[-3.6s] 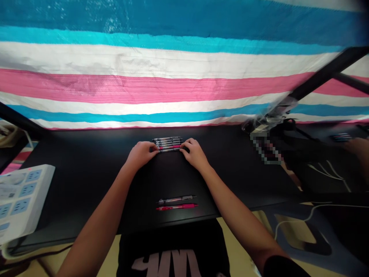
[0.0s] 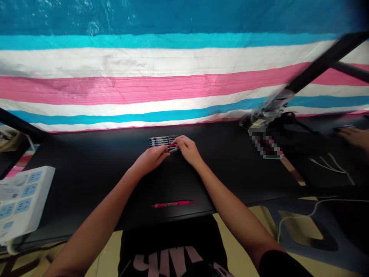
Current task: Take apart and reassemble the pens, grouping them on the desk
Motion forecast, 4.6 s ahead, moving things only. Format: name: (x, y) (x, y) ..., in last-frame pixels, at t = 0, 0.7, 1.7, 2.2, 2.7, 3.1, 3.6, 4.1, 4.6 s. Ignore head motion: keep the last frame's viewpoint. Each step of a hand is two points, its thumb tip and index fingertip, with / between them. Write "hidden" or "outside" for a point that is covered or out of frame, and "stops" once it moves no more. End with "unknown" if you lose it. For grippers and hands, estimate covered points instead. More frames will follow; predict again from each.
left hand: (169, 155)/(168, 156) (165, 152)/(167, 153) (164, 152)/(164, 152) (165, 152)/(166, 152) (164, 150)/(164, 153) (162, 148)/(162, 151) (163, 149)/(164, 151) (164, 149)/(165, 151) (163, 149)/(164, 148)
right hand: (176, 138)/(173, 147) (168, 150)/(168, 148) (169, 146)/(171, 146) (168, 148)/(170, 144) (172, 144)/(174, 142) (185, 132)/(185, 136) (169, 146)/(171, 146) (171, 145)/(172, 146) (176, 141)/(179, 140)

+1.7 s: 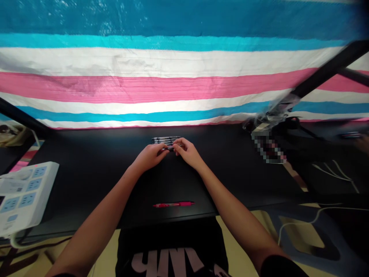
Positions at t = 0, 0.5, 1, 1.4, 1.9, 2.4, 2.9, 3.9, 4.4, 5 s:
right hand: (173, 146)/(175, 147) (172, 148)/(173, 144) (175, 144)/(177, 142) (189, 133)/(189, 137) (173, 146)/(175, 146) (174, 145)/(176, 146) (180, 141)/(182, 140) (179, 141)/(179, 140) stops

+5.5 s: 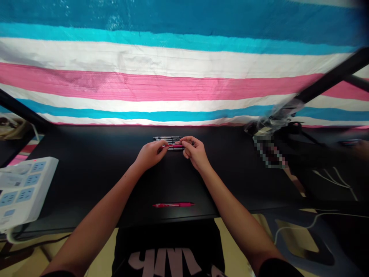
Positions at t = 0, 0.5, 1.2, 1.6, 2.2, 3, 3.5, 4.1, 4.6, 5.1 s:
right hand: (182, 141)/(182, 141) (181, 140)/(181, 141) (182, 140)/(181, 139) (180, 141)/(181, 141) (180, 141)/(182, 141) (180, 141)/(181, 140) (176, 145)/(176, 143) (194, 133)/(185, 140) (191, 134)/(183, 138) (189, 135)/(181, 139)

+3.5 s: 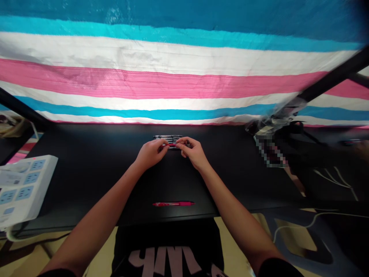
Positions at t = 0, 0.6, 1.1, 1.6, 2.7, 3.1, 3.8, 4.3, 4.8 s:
right hand: (176, 144)/(177, 142) (194, 131)/(185, 139) (192, 133)/(183, 137) (189, 134)/(181, 138) (179, 142)/(176, 141) (184, 137)/(182, 137) (183, 139)/(181, 139) (184, 138)/(182, 138) (186, 136)/(183, 138)

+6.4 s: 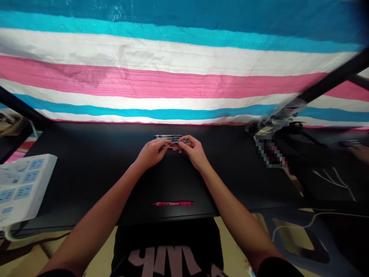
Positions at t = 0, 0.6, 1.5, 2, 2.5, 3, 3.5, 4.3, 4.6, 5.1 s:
black and clear gel pen: (174, 143) (172, 144) (172, 144) (173, 144) (172, 144) (172, 143) (172, 144) (166, 138) (167, 138) (165, 135)
left hand: (168, 146)/(172, 144) (169, 147)/(172, 145) (168, 146)/(171, 144) (168, 147)/(171, 145) (168, 147)/(171, 144) (168, 148)/(170, 144) (170, 148)/(170, 146) (152, 128)/(158, 133) (151, 130)/(157, 132) (149, 128)/(156, 129)
right hand: (178, 142)/(180, 141) (175, 145)/(177, 142) (181, 142)/(183, 147) (180, 142)/(182, 146) (180, 143)/(181, 145) (178, 144)/(180, 144) (181, 140)/(185, 151) (179, 141)/(180, 148) (180, 140)/(179, 148) (180, 140)/(180, 142)

